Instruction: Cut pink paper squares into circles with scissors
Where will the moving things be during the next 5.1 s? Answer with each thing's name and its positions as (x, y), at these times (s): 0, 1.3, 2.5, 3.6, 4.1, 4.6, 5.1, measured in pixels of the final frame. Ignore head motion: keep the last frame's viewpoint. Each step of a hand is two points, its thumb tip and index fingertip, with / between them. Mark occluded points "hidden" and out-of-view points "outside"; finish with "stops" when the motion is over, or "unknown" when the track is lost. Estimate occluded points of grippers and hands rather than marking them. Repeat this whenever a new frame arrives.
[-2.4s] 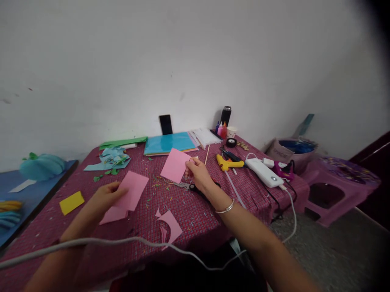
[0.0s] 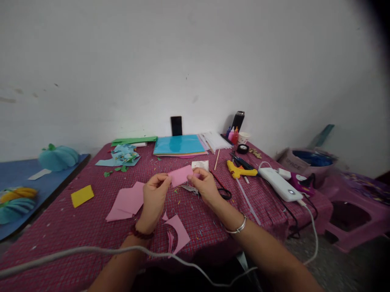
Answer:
pink paper square: (180, 176) (181, 180) (179, 174) (172, 174) (178, 176) (177, 174) (174, 176)
pink semicircle paper template: hidden (195, 193) (195, 195) (197, 185) (194, 190) hidden hidden
left hand: (170, 178)/(170, 181) (179, 181)/(176, 187) (178, 179)/(176, 182) (169, 177)/(168, 180) (172, 183)/(176, 183) (170, 181)/(169, 184) (168, 179)/(167, 180)
right hand: (188, 176)/(192, 180) (183, 181)/(189, 182) (183, 182)/(190, 185) (191, 178)/(191, 174) (192, 180)/(188, 167) (189, 186)/(180, 174) (187, 187)/(179, 175)

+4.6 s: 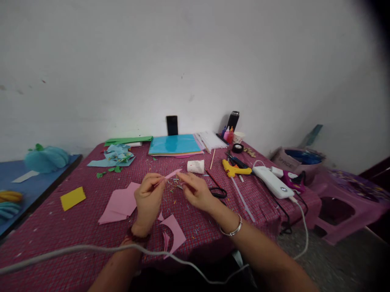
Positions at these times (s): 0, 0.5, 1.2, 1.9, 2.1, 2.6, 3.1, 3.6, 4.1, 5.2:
pink paper square: (172, 174) (169, 176) (172, 182) (178, 186) (180, 188) (180, 189) (181, 191) (177, 184) (176, 184) (173, 177)
pink semicircle paper template: hidden hidden (185, 188) (184, 193) (183, 194) (184, 195) (184, 196) (179, 189) (179, 188) (173, 182)
left hand: (165, 181)/(165, 183) (163, 179)/(162, 180) (176, 186)/(173, 180) (182, 187)/(183, 192) (183, 189)/(185, 191) (182, 189)/(184, 193) (182, 187)/(183, 194) (174, 182)/(176, 189) (175, 182)/(178, 186) (167, 179)/(168, 180)
right hand: (185, 186)/(175, 173) (183, 187)/(175, 175) (183, 183)/(182, 180) (183, 183)/(177, 176) (182, 185)/(176, 176) (181, 186)/(176, 177) (180, 186)/(175, 178) (182, 184)/(179, 176) (182, 184)/(178, 176) (173, 186)/(179, 195)

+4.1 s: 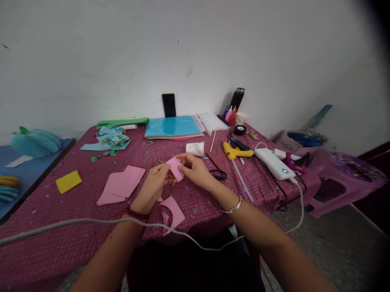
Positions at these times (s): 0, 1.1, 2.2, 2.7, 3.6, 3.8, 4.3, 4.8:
pink paper square: (174, 167) (170, 160) (165, 161) (165, 157) (167, 163) (167, 163) (166, 165) (167, 162)
pink semicircle paper template: (177, 170) (170, 164) (165, 164) (165, 161) (169, 166) stops
left hand: (173, 165)/(176, 169) (164, 162)/(165, 163) (168, 163)/(165, 164) (168, 162)/(164, 163) (168, 169)/(167, 168) (169, 169)/(167, 168) (170, 169)/(168, 171) (174, 166)/(173, 170)
right hand: (180, 167)/(175, 159) (171, 169)/(177, 178) (169, 175)/(177, 176) (174, 167)/(179, 174) (173, 169)/(180, 172) (174, 167)/(181, 172) (176, 164)/(180, 174) (178, 162)/(182, 173)

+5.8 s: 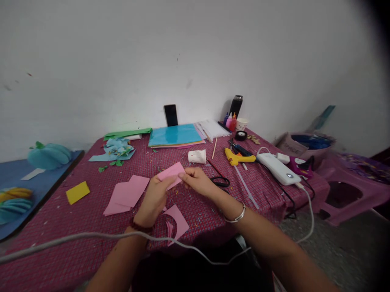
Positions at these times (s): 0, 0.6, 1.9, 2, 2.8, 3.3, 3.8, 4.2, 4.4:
pink paper square: (171, 174) (177, 168) (173, 167) (173, 167) (152, 181) (144, 198) (153, 196) (166, 193) (172, 198)
pink semicircle paper template: (172, 178) (177, 171) (173, 170) (173, 171) (154, 185) (146, 202) (154, 201) (167, 198) (173, 203)
black-handled scissors: (218, 182) (218, 182) (218, 182) (218, 182) (203, 187) (209, 187) (216, 189) (240, 212) (248, 205)
left hand: (178, 176)/(179, 175) (180, 176)/(179, 178) (178, 174)/(175, 179) (177, 174)/(174, 179) (158, 184)/(152, 188) (153, 203)/(141, 208) (158, 203)/(156, 204) (167, 201)/(169, 201) (177, 200)/(181, 200)
right hand: (179, 174)/(185, 184) (183, 167)/(185, 178) (176, 174)/(181, 183) (177, 173)/(181, 182) (214, 190)/(206, 184) (216, 192)/(210, 180) (216, 196)/(205, 177) (222, 236)/(210, 200) (218, 230)/(211, 196)

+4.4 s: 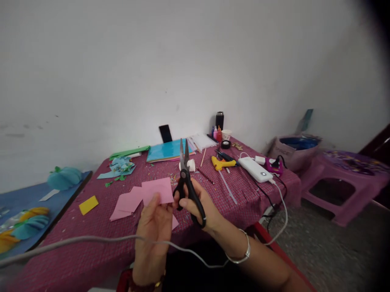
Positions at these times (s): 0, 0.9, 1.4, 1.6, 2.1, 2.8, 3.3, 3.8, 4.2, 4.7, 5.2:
pink paper square: (157, 191) (167, 194) (174, 193) (173, 193) (171, 193) (177, 194) (177, 194) (179, 197) (178, 199) (179, 198) (173, 199)
pink semicircle paper template: (158, 195) (167, 197) (174, 196) (173, 196) (171, 196) (177, 197) (177, 197) (179, 200) (178, 203) (178, 202) (173, 203)
black-handled scissors: (188, 182) (191, 190) stops
left hand: (161, 194)/(162, 191) (169, 196)/(166, 202) (175, 193)/(174, 194) (175, 193)/(173, 195) (172, 195)/(170, 197) (178, 202)/(176, 199) (176, 204)/(176, 208) (167, 213)/(164, 206) (167, 215)/(163, 213) (165, 209)/(162, 209) (181, 205)/(175, 206)
right hand: (179, 202)/(181, 187) (185, 209)/(183, 221) (186, 203)/(184, 215) (184, 203)/(184, 215) (182, 202)/(191, 212) (182, 198)/(185, 214) (182, 199)/(186, 216) (184, 201)/(189, 218) (184, 203)/(190, 220) (184, 202)/(188, 219) (179, 207)/(184, 220)

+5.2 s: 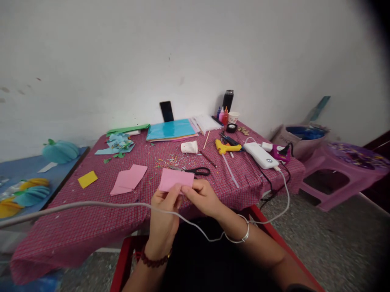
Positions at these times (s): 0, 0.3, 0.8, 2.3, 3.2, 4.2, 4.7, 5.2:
pink paper square: (176, 180) (172, 181) (152, 178) (152, 175) (151, 174) (150, 169) (146, 169) (146, 174)
pink semicircle paper template: (176, 183) (172, 183) (152, 182) (154, 178) (152, 177) (150, 172) (146, 173) (147, 178)
black-handled scissors: (195, 172) (195, 172) (187, 175) (183, 195) (184, 194) (187, 191) (184, 193) (182, 195)
left hand: (184, 186)/(178, 187) (178, 184)/(174, 186) (158, 180)/(150, 185) (159, 176)/(152, 176) (158, 173)/(151, 175) (157, 170)/(152, 173) (153, 173)/(149, 173) (153, 178)/(151, 178)
right hand: (183, 188)/(186, 201) (178, 190)/(181, 199) (196, 180)/(190, 175) (187, 212)/(174, 186) (189, 211)/(177, 189) (191, 208)/(180, 188) (191, 210)/(178, 192) (191, 212)/(177, 194)

